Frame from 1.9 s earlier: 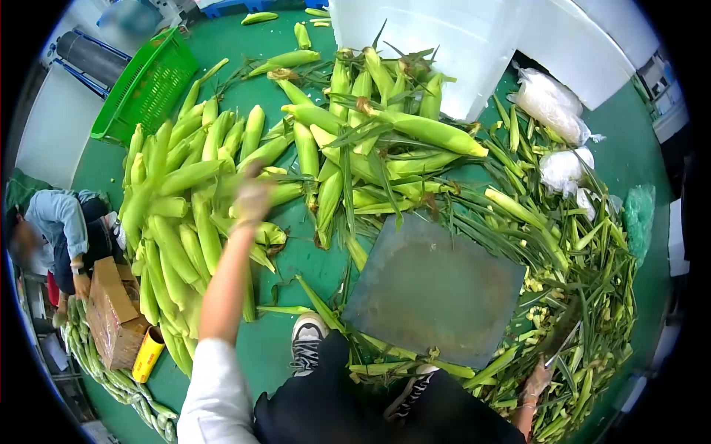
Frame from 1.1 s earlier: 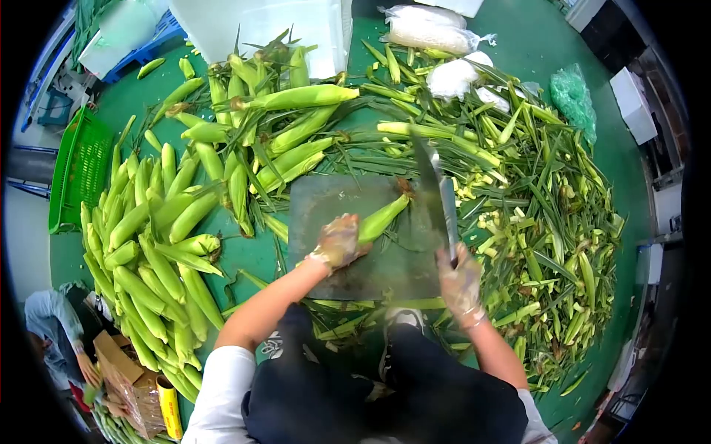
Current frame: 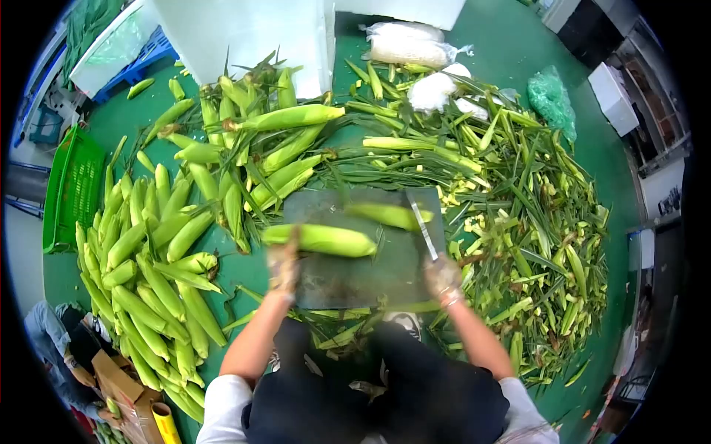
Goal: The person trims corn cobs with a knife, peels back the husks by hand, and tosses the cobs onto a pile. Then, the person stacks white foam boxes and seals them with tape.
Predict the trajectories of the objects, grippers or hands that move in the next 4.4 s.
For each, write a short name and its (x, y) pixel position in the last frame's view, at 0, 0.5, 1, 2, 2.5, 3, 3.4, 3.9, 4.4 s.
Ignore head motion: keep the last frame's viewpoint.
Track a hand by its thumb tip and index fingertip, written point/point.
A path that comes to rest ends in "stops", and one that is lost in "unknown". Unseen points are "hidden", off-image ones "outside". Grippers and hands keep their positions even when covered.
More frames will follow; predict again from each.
wide-bladed knife: (420, 225) (421, 208) (363, 252) (506, 214) (406, 238) (420, 236) (414, 216) (426, 215) (472, 168)
green corn cob: (320, 240) (150, 319) (170, 327) (96, 297) (96, 297) hidden hidden hidden hidden
green corn cob: (233, 209) (233, 209) (233, 209) (233, 209) (213, 239) (349, 228) (354, 232) (357, 230) (387, 219)
green corn cob: (203, 180) (203, 180) (203, 180) (203, 180) (202, 221) (254, 241) stops
left hand: (296, 228)/(295, 230) (148, 327)/(148, 316) (149, 348)/(145, 338) (161, 223)/(170, 227) (198, 258)/(194, 254) (309, 257)/(301, 246) (334, 260)/(324, 240) (358, 264)/(347, 259) (365, 243)/(360, 221)
right hand: (427, 255)/(436, 262) (400, 232)/(404, 221) (355, 281)/(357, 268) (505, 245)/(509, 251) (429, 283)/(433, 281) (427, 281)/(433, 283) (425, 257)/(434, 262) (426, 254)/(431, 262) (466, 222)/(472, 229)

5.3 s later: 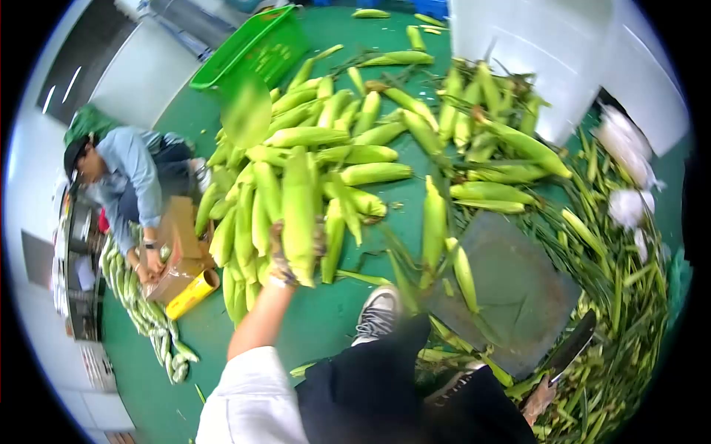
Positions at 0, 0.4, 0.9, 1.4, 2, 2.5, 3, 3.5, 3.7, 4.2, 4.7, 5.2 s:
wide-bladed knife: (571, 346) (543, 324) (543, 316) (543, 317) (537, 339) (587, 291) (583, 320) (556, 308) (514, 301) (590, 350) (553, 321) (582, 306)
green corn cob: (298, 213) (297, 225) (274, 212) (274, 198) hidden hidden hidden hidden hidden hidden hidden hidden
green corn cob: (433, 225) (433, 225) (433, 225) (433, 237) (510, 276) (504, 281) (519, 275) (502, 250) (372, 190) hidden hidden hidden
green corn cob: (489, 192) (489, 192) (489, 192) (489, 192) (489, 192) (489, 192) (489, 192) (489, 192) (489, 192) (489, 193) (512, 233) (525, 255)
left hand: (275, 221)/(317, 216) (266, 241)/(319, 235) (257, 202)/(275, 199) (429, 227)/(442, 221) (521, 293)/(520, 285) (487, 292)/(495, 269) (533, 295)/(529, 276) (504, 242)/(502, 236) (355, 189)/(361, 182) (461, 192)/(461, 182) (506, 261)/(496, 235) (513, 309)/(519, 261)
right hand: (548, 375)/(549, 378) (526, 359)/(533, 361) (524, 357)/(541, 346) (519, 357)/(531, 359) (516, 373)/(521, 380) (568, 329)/(566, 340) (558, 344)/(552, 349) (535, 331)/(527, 344) (496, 335)/(497, 340) (574, 365)/(567, 377) (532, 361)/(536, 363) (533, 299)/(534, 300)

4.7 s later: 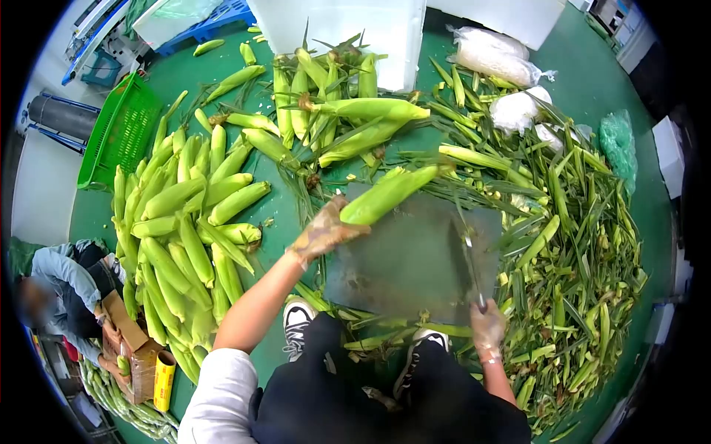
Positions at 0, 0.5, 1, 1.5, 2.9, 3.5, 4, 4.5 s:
wide-bladed knife: (471, 261) (446, 254) (446, 254) (446, 254) (446, 254) (415, 244) (454, 247) (469, 251)
green corn cob: (387, 195) (400, 213) (383, 217) (389, 205) (353, 205) (129, 158) hidden hidden
green corn cob: (362, 138) (362, 138) (362, 138) (362, 138) (362, 138) (362, 138) (362, 138) (396, 162)
left hand: (369, 232)/(352, 211) (380, 282)/(359, 232) (375, 274)/(353, 234) (389, 275)/(362, 240) (321, 273)/(313, 240) (110, 186)/(125, 178) (298, 155)/(298, 152) (374, 199)/(366, 201)
right hand: (475, 306)/(482, 306) (392, 266)/(402, 263) (389, 260)/(393, 260) (396, 256)/(401, 254) (340, 261)/(354, 243) (401, 258)/(400, 252) (469, 291)/(481, 284) (477, 301)/(488, 298)

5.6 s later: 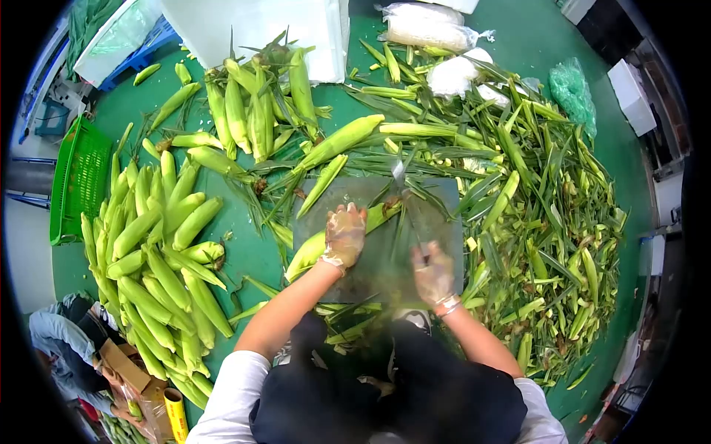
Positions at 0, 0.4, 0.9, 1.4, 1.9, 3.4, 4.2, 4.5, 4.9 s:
wide-bladed knife: (411, 211) (489, 156) (508, 215) (394, 226) (446, 225) (449, 222) (449, 205) (423, 221) (428, 195)
green corn cob: (337, 235) (362, 219) (275, 227) hidden hidden hidden hidden hidden hidden
green corn cob: (339, 141) (339, 141) (339, 141) (339, 141) (332, 157) (295, 233) hidden hidden hidden
green corn cob: (261, 125) (261, 125) (261, 125) (261, 125) (261, 125) (261, 125) (273, 115) (343, 151) (376, 220)
left hand: (360, 223)/(358, 212) (344, 205)/(335, 195) (247, 232)/(239, 223) (260, 157)/(251, 149) (305, 181)/(304, 169) (302, 261)/(291, 239) (265, 117)/(265, 125) (328, 185)/(308, 165) (364, 244)/(347, 224)
right hand: (410, 250)/(422, 253) (469, 226)/(469, 241) (496, 250)/(495, 257) (415, 276)/(426, 278) (450, 278)/(456, 282) (448, 257)/(453, 259) (448, 246)/(449, 250) (419, 269)/(429, 268) (436, 251)/(447, 255)

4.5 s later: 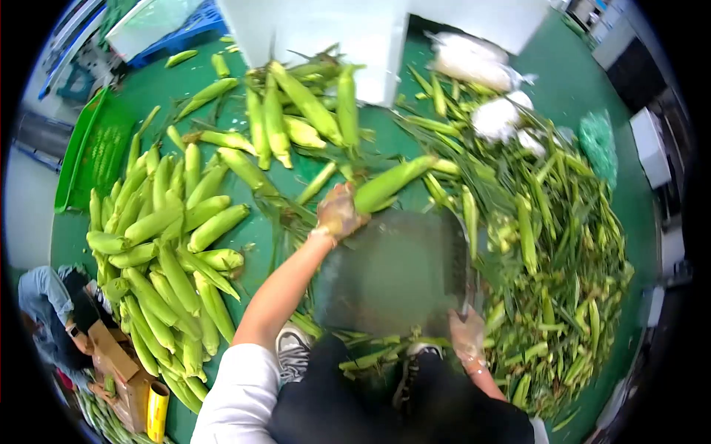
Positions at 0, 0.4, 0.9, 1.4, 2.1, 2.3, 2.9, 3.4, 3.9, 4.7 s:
wide-bladed knife: (461, 266) (481, 248) (486, 261) (433, 255) (411, 263) (507, 258) (427, 295) (468, 238) (449, 258) (501, 260)
green corn cob: (391, 183) (412, 257) (406, 255) (366, 242) (94, 264) (94, 264) hidden hidden hidden hidden
green corn cob: (247, 171) (247, 171) (247, 171) (247, 171) (247, 171) (244, 166) (391, 245) (386, 249) (384, 243) (198, 264)
left hand: (369, 216)/(351, 191) (396, 278)/(382, 257) (398, 275)/(384, 252) (360, 235)/(357, 230) (210, 193)/(210, 177) (255, 177)/(261, 166) (388, 271)/(371, 245) (368, 274)/(358, 245) (382, 264)/(374, 240) (175, 261)/(184, 261)
right hand: (449, 311)/(457, 310) (471, 297)/(479, 301) (481, 289)/(485, 296) (431, 293)/(434, 296) (431, 307)/(435, 310) (505, 297)/(505, 300) (437, 335)/(448, 335) (472, 269)/(481, 273) (441, 295)/(448, 297) (489, 290)/(487, 295)

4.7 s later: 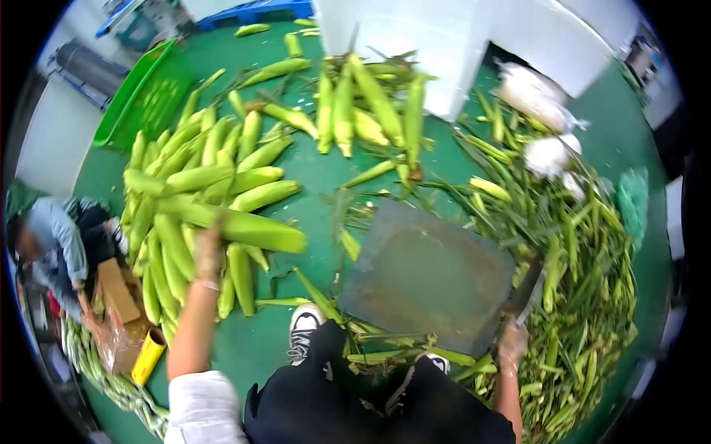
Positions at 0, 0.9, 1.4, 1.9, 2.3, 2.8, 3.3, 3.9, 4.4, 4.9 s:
wide-bladed knife: (527, 289) (469, 273) (487, 250) (490, 280) (500, 297) (500, 297) (500, 297) (476, 277) (464, 267) (480, 270)
green corn cob: (289, 118) (304, 92) (421, 278) (422, 255) (433, 267) (431, 267) (431, 256) (412, 286) (88, 72) hidden
left hand: (220, 216)/(228, 219) (318, 116)/(310, 112) (396, 301)/(402, 298) (394, 286)/(386, 259) (427, 292)/(416, 259) (428, 284)/(413, 257) (420, 261)/(420, 244) (418, 287)/(423, 248) (120, 82)/(129, 90) (354, 125)/(338, 119)
right hand: (508, 315)/(504, 321) (471, 323)/(474, 320) (480, 282)/(487, 287) (475, 313)/(491, 307) (433, 273)/(439, 256) (448, 262)/(449, 262) (441, 263)/(437, 253) (444, 261)/(455, 242) (464, 275)/(464, 273) (479, 326)/(488, 317)

